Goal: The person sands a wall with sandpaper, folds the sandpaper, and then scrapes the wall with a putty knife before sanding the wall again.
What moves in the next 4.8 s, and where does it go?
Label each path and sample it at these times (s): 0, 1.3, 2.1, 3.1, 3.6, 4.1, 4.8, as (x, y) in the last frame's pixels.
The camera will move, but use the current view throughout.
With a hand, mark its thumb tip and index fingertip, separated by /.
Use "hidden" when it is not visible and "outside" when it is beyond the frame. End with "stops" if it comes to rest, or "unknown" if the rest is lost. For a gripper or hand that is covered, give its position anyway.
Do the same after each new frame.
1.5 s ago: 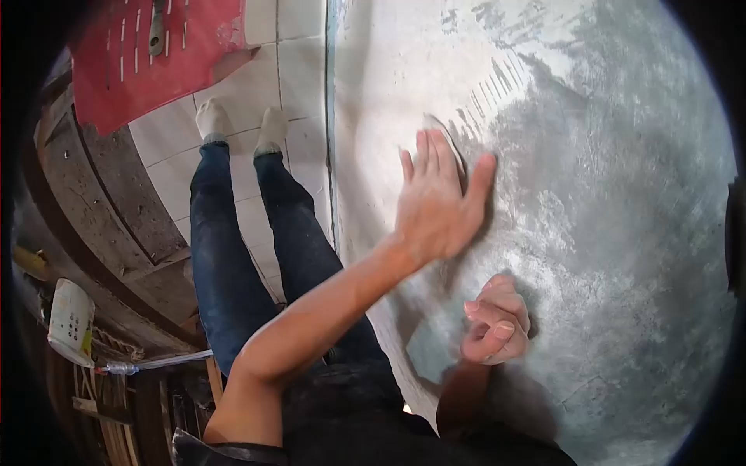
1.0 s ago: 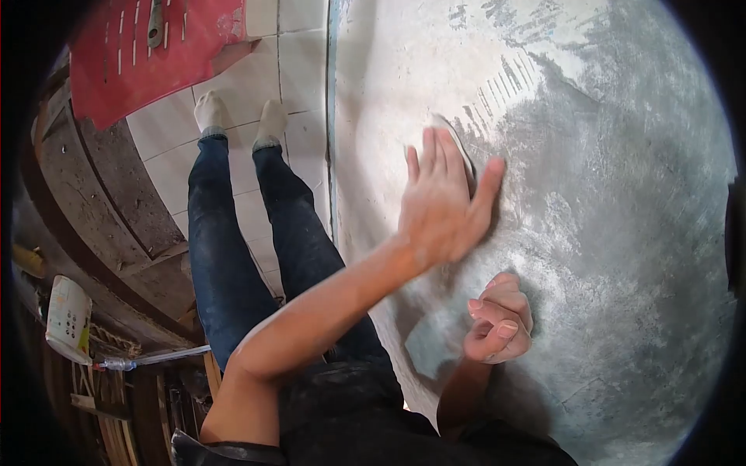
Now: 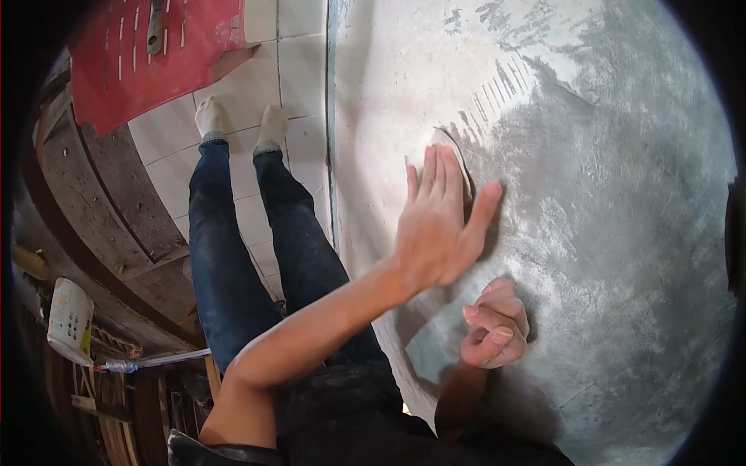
piece of sandpaper: hidden (433, 186) (432, 197) (426, 126) (448, 156) (455, 142) (459, 158)

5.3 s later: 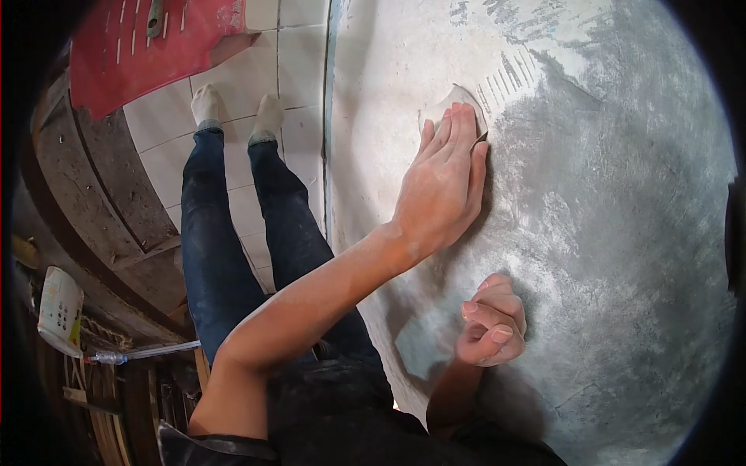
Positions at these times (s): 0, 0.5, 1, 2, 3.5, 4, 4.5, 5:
piece of sandpaper: (455, 119) (447, 133) (446, 137) (448, 130) (440, 127) (457, 125) (465, 121) (465, 141)
left hand: (481, 150)/(467, 107) (474, 171)/(460, 127) (477, 168)/(460, 126) (479, 152)/(458, 116) (472, 155)/(451, 119) (490, 162)/(475, 114) (496, 158)/(480, 113) (494, 178)/(482, 129)

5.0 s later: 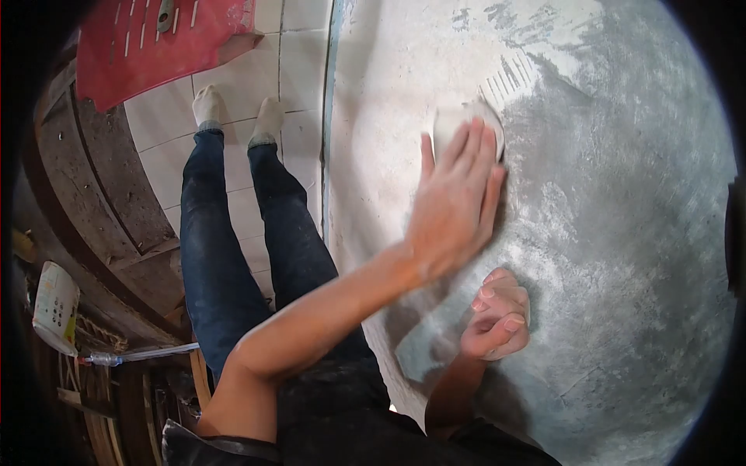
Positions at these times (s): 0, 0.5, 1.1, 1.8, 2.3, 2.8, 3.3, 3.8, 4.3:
piece of sandpaper: (469, 135) (475, 134) (465, 99) (462, 96) (424, 176) (301, 191) (260, 218) (211, 251) (213, 256)
left hand: (497, 169)/(484, 124) (500, 173)/(490, 127) (497, 141)/(479, 97) (497, 130)/(478, 88) (416, 199)/(423, 182) (254, 171)/(286, 167) (204, 212)/(231, 198) (205, 246)/(211, 200) (191, 248)/(217, 217)
right hand: (513, 310)/(482, 287) (514, 313)/(481, 289) (515, 305)/(483, 285) (512, 302)/(480, 282) (506, 289)/(471, 270) (320, 244)/(316, 220) (293, 229)/(282, 212) (248, 248)/(235, 233) (257, 259)/(242, 212)

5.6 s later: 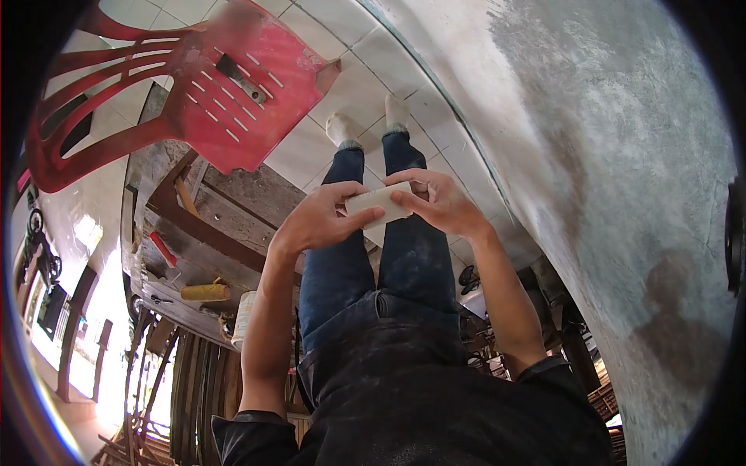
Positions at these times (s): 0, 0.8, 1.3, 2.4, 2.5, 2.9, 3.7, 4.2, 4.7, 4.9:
piece of sandpaper: (380, 207) (412, 184) (424, 116) (506, 23) (505, 24) (460, 11) (468, 4) outside (481, 10) (479, 12)
left hand: (382, 210)/(369, 206) (422, 201)/(414, 184) (438, 111)/(423, 102) (544, 58)/(491, 13) (533, 55)/(490, 14) (478, 6)/(487, 26) (501, 13)/outside (497, 10)/outside (514, 27)/(483, 1) (513, 23)/(483, 0)
right hand: (395, 195)/(388, 188) (420, 169)/(419, 169) (519, 135)/(514, 105) (599, 188)/(597, 153) (598, 186)/(596, 150) (598, 184)/(596, 147) (596, 184)/(591, 146) (597, 184)/(592, 148) (596, 176)/(588, 141) (596, 174)/(586, 140)

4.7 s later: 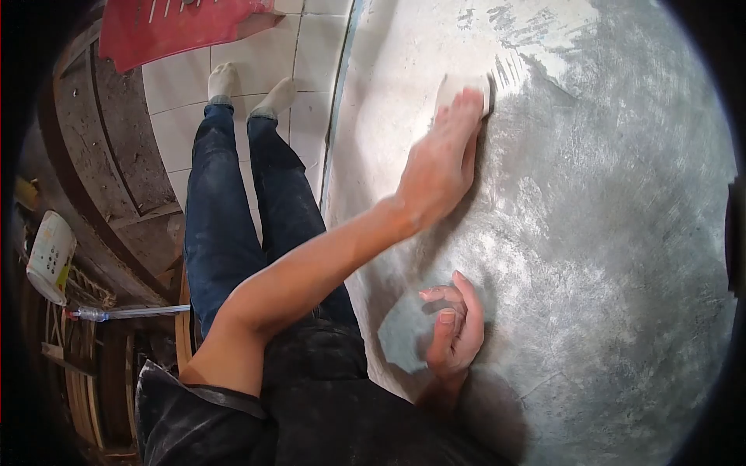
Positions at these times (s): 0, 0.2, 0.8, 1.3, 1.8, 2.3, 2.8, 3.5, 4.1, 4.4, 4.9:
piece of sandpaper: (464, 98) (460, 96) (462, 108) (478, 111) (463, 116) (450, 92) (456, 105) (453, 89) (452, 114) (451, 116) (453, 106)
left hand: (474, 136)/(476, 94) (478, 132)/(475, 92) (476, 156)/(467, 92) (500, 142)/(481, 78) (484, 152)/(475, 105) (478, 121)/(465, 86) (485, 130)/(469, 101) (484, 109)/(464, 86) (481, 132)/(461, 108) (481, 138)/(463, 110) (478, 123)/(459, 104)
right hand: (443, 311)/(454, 275) (444, 309)/(452, 272) (449, 309)/(454, 269) (447, 307)/(451, 268) (447, 304)/(450, 265) (449, 305)/(452, 265) (453, 304)/(451, 264) stops

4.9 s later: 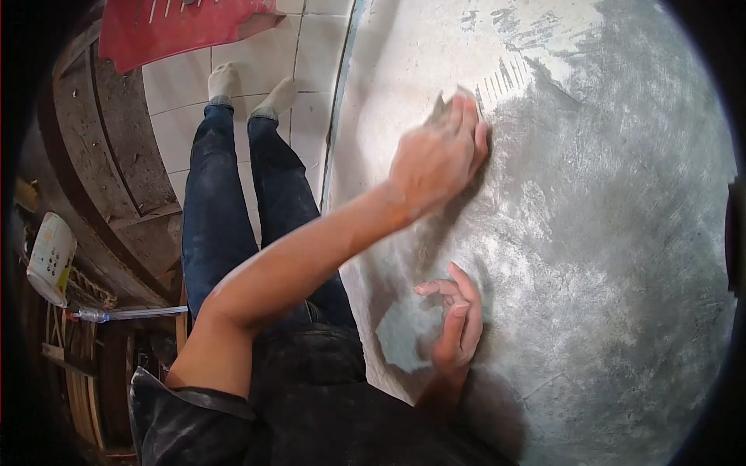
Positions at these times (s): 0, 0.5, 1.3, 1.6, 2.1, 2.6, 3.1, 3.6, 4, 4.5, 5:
piece of sandpaper: (456, 108) (451, 88) (445, 89) (450, 100) (448, 95) (447, 119) (446, 106) (450, 86) (456, 86) (477, 114) (479, 105)
left hand: (481, 126)/(462, 107) (474, 103)/(459, 102) (471, 113)/(454, 100) (474, 122)/(457, 100) (474, 114)/(460, 93) (468, 144)/(459, 121) (471, 121)/(457, 102) (479, 102)/(463, 88) (485, 110)/(467, 100) (505, 136)/(493, 115) (502, 124)/(492, 106)
right hand: (461, 303)/(449, 266) (456, 299)/(448, 263) (453, 313)/(443, 324) stops

